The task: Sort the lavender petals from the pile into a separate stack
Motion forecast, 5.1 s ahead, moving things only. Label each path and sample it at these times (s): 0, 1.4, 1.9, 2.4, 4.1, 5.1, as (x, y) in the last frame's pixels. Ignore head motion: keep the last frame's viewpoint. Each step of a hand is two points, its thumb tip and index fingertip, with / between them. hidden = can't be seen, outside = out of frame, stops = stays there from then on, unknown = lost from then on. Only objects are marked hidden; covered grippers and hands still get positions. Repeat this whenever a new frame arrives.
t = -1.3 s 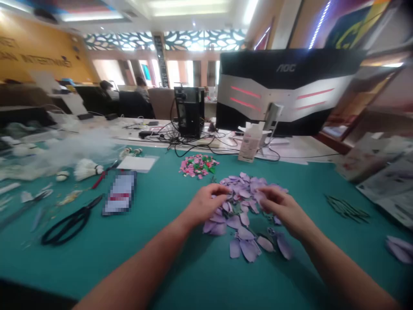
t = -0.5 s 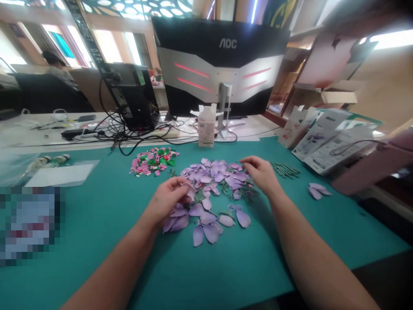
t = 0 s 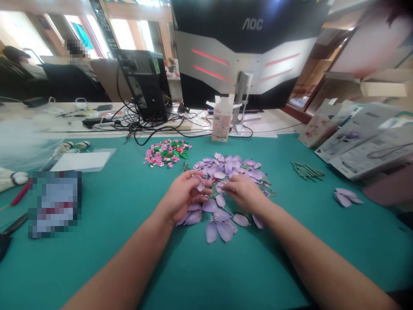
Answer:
bunch of lavender petals: (200, 184) (214, 203) (211, 203) (213, 202) (208, 200) (214, 202)
left hand: (203, 180)/(202, 175) (218, 194)/(218, 186) (215, 193)/(215, 185) (215, 192)/(216, 187) (211, 187)/(214, 188) (210, 183)/(219, 189)
right hand: (228, 189)/(222, 190) (231, 179)/(225, 178) (223, 183)/(221, 182) (225, 178)/(229, 182) (241, 200)/(243, 203) (226, 191)/(226, 193)

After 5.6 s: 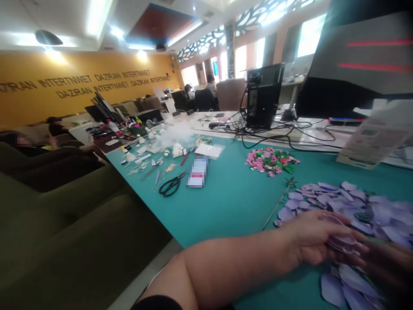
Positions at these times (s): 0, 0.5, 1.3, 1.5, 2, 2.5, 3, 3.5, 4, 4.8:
bunch of lavender petals: (342, 237) (336, 232) (341, 232) (344, 231) (362, 229) hidden hidden hidden hidden hidden
left hand: (361, 240)/(349, 223) (346, 219)/(355, 223) (349, 218)/(369, 223) (351, 217)/(367, 217) (375, 223)/(392, 215) (351, 210)/(374, 215) (338, 201)/(358, 204) (318, 187)/(334, 189) (320, 181)/(319, 199) (289, 164)/(292, 180)

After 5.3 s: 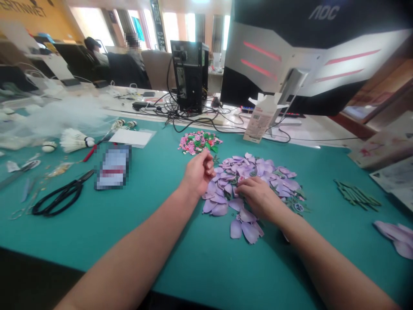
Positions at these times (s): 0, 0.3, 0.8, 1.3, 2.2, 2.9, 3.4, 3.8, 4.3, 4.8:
bunch of lavender petals: hidden hidden hidden hidden hidden (228, 180) (228, 182) (228, 183) (228, 177) (217, 168)
left hand: (207, 147)/(210, 158) (210, 151)/(212, 161) (214, 155)/(215, 163) (219, 159)/(219, 164) (223, 164)/(225, 168) (230, 172)/(234, 171) (230, 175)/(234, 174) (232, 174)/(235, 174) (229, 168)/(233, 169) (219, 161)/(221, 159)
right hand: (246, 192)/(235, 194) (239, 182)/(231, 181) (231, 179)/(231, 181) (245, 181)/(246, 184) (237, 181)/(236, 184) (254, 159)/(249, 160) (245, 154)/(247, 154) (248, 148)/(250, 154) (261, 163)/(255, 163) (248, 177)/(247, 170)

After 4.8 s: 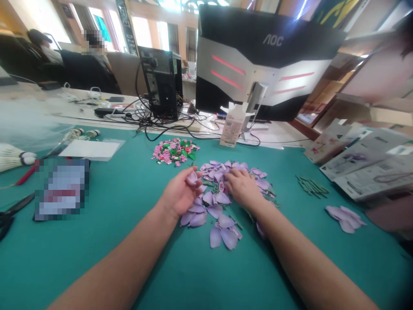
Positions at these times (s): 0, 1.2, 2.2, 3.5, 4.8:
bunch of lavender petals: (192, 178) (195, 180) (205, 188) (205, 186) (203, 185)
left hand: (194, 170)/(196, 169) (197, 172)/(199, 170) (208, 178)/(212, 178) (207, 179)/(211, 176) (205, 177)/(209, 175)
right hand: (226, 182)/(224, 176) (244, 173)/(234, 171) (238, 171)/(237, 173) (264, 173)/(256, 171) (260, 190)/(260, 185)

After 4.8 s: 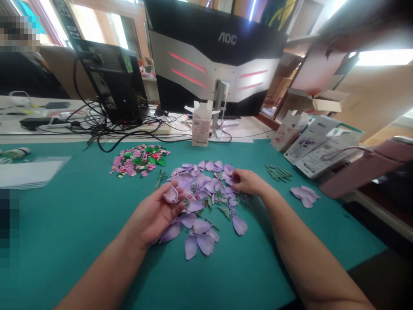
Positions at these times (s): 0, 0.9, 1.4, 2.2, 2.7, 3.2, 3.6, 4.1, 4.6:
bunch of lavender petals: (171, 195) (158, 196) (160, 199) (157, 200) (147, 196) (137, 195) (135, 194) stops
left hand: (173, 186)/(177, 183) (158, 185)/(165, 181) (159, 189)/(166, 186) (156, 189)/(162, 186) (146, 186)/(152, 182) (136, 182)/(142, 180) (134, 182)/(140, 179) (131, 181)/(135, 180) (130, 181)/(134, 180)
right hand: (234, 187)/(234, 182) (220, 184)/(216, 181) (221, 178)/(215, 175) (209, 195)/(207, 194) (210, 199)/(205, 204) (200, 208)/(187, 213) (201, 209)/(189, 215) (180, 228)/(160, 231) (184, 205)/(181, 208)

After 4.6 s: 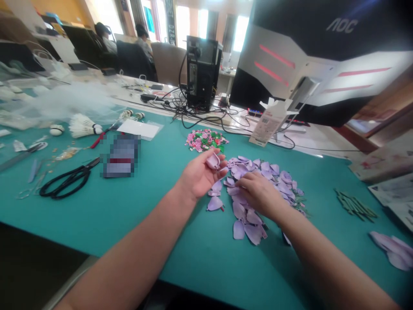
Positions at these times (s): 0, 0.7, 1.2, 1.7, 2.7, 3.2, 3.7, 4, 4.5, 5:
bunch of lavender petals: (214, 162) (220, 169) (226, 174) (242, 176) (400, 235) (396, 235) hidden hidden hidden hidden
small stack of lavender petals: (394, 251) (394, 251) (394, 251) (394, 251) (394, 251) (389, 234) (385, 230) (378, 224) (389, 231) (411, 243)
left hand: (214, 151)/(219, 151) (215, 156)/(226, 160) (223, 162)/(237, 165) (239, 169)/(255, 167) (231, 162)/(237, 159) (231, 159)/(238, 159) (230, 163)/(238, 161) (229, 164)/(241, 164) (211, 152)/(214, 157) (225, 188)/(224, 186)
right hand: (242, 187)/(236, 188) (236, 168)/(238, 172) (226, 180)/(224, 173) unknown

